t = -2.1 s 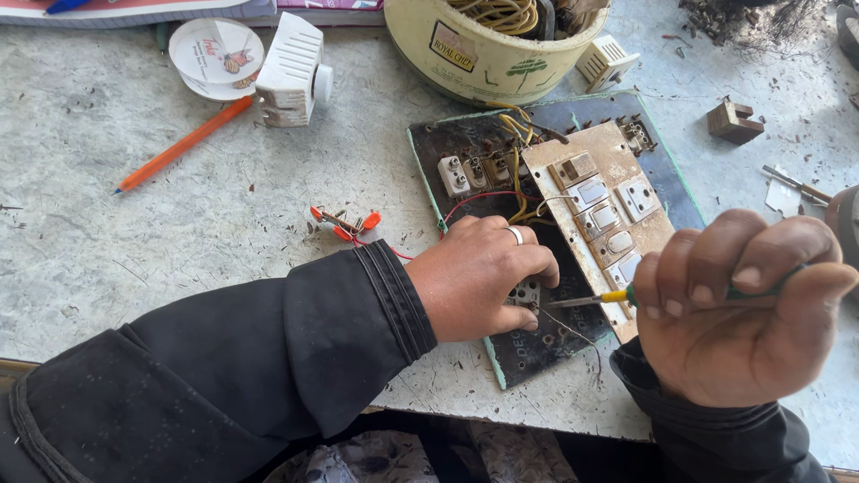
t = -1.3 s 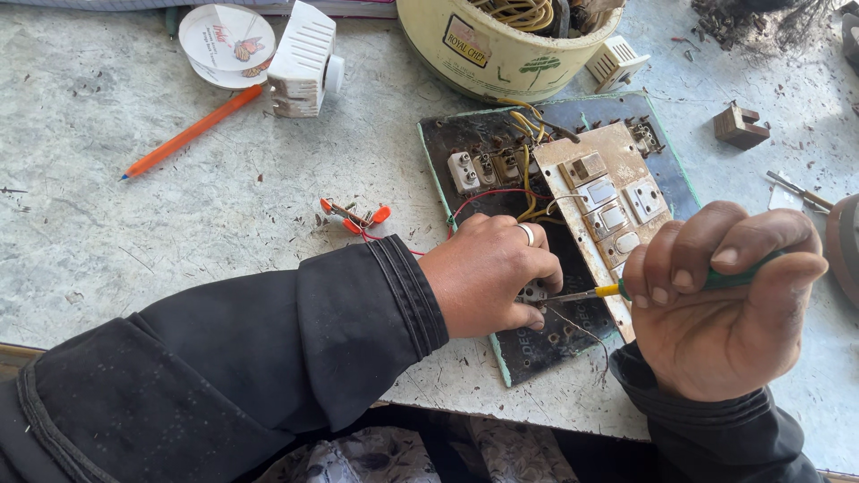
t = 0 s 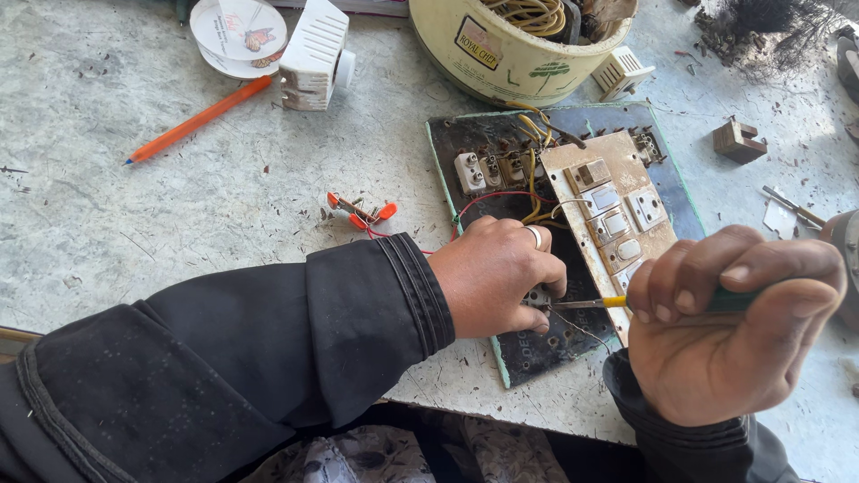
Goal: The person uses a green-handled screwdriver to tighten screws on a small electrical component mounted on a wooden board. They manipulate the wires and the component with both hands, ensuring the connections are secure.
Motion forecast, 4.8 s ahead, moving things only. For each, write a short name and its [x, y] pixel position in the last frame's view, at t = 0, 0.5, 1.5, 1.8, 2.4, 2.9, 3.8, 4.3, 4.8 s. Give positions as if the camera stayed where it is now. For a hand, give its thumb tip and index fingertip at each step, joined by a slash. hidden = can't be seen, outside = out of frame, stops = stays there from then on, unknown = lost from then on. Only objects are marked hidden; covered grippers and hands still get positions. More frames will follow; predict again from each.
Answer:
green-handled screwdriver: [623, 302] [613, 300] [602, 300] [604, 300] [615, 303] stops
right hand: [834, 300]/[738, 292] [797, 289]/[716, 287] [758, 263]/[702, 296] [756, 266]/[709, 297] [779, 251]/[715, 287] [791, 299]/[705, 288] [817, 305]/[726, 292] [795, 301]/[719, 291] [806, 306]/[724, 292]

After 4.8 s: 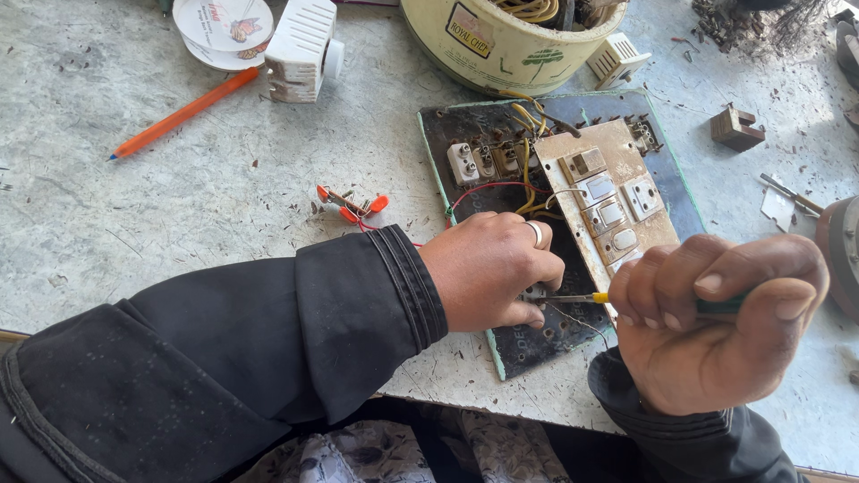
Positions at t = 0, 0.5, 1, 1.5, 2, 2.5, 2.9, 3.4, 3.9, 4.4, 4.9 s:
green-handled screwdriver: [605, 298] [601, 299] [594, 291] [595, 294] [584, 303] [620, 294] [623, 293] [627, 292] [632, 288] [629, 290] [624, 290]
left hand: [538, 330]/[543, 290] [537, 330]/[545, 290] [535, 329]/[549, 293] [534, 328]/[546, 296] [528, 326]/[550, 303] [531, 327]/[556, 280] [522, 336]/[534, 278] [533, 317]/[540, 276] [533, 323]/[538, 271] [534, 326]/[537, 273] [534, 341]/[521, 281]
right hand: [806, 296]/[722, 282] [787, 285]/[709, 280] [750, 233]/[689, 270] [746, 257]/[703, 293] [742, 282]/[700, 317] [806, 249]/[731, 279] [816, 248]/[731, 269] [826, 251]/[735, 279] [830, 258]/[737, 280] [830, 252]/[736, 276] [814, 240]/[731, 261]

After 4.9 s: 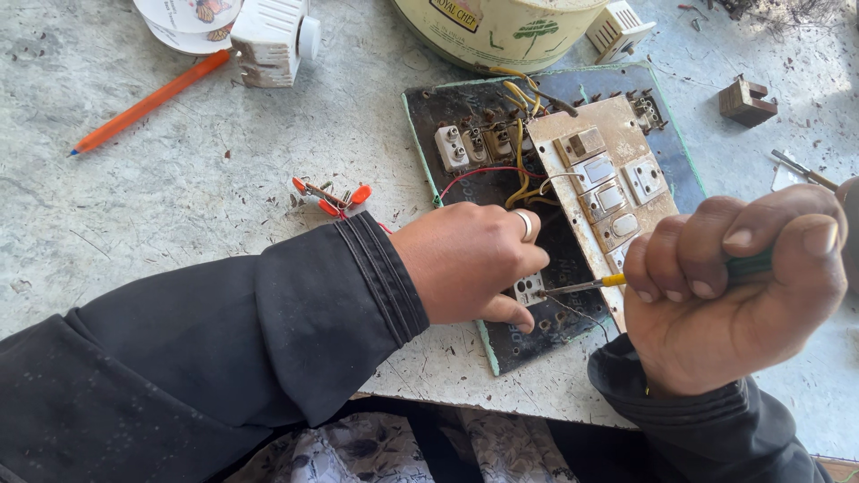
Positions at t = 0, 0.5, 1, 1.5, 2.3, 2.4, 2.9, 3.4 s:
green-handled screwdriver: [620, 279] [618, 271] [609, 283] [615, 293] [824, 176] [780, 149] [685, 191] [685, 191]
small grey electrical socket component: [529, 287] [534, 288] [530, 288] [523, 293] [554, 260] [551, 262] [532, 262] [522, 262]
left hand: [526, 334]/[512, 271] [538, 323]/[511, 272] [530, 329]/[526, 269] [520, 342]/[524, 268] [551, 298]/[573, 235] [543, 295]/[570, 239] [521, 290]/[549, 243] [516, 291]/[543, 237]
right hand: [831, 222]/[736, 248] [807, 210]/[724, 240] [795, 227]/[718, 262] [817, 263]/[732, 286] [779, 187]/[823, 151] [769, 160]/[783, 121] [692, 156]/[703, 135] [714, 171]/[724, 156]

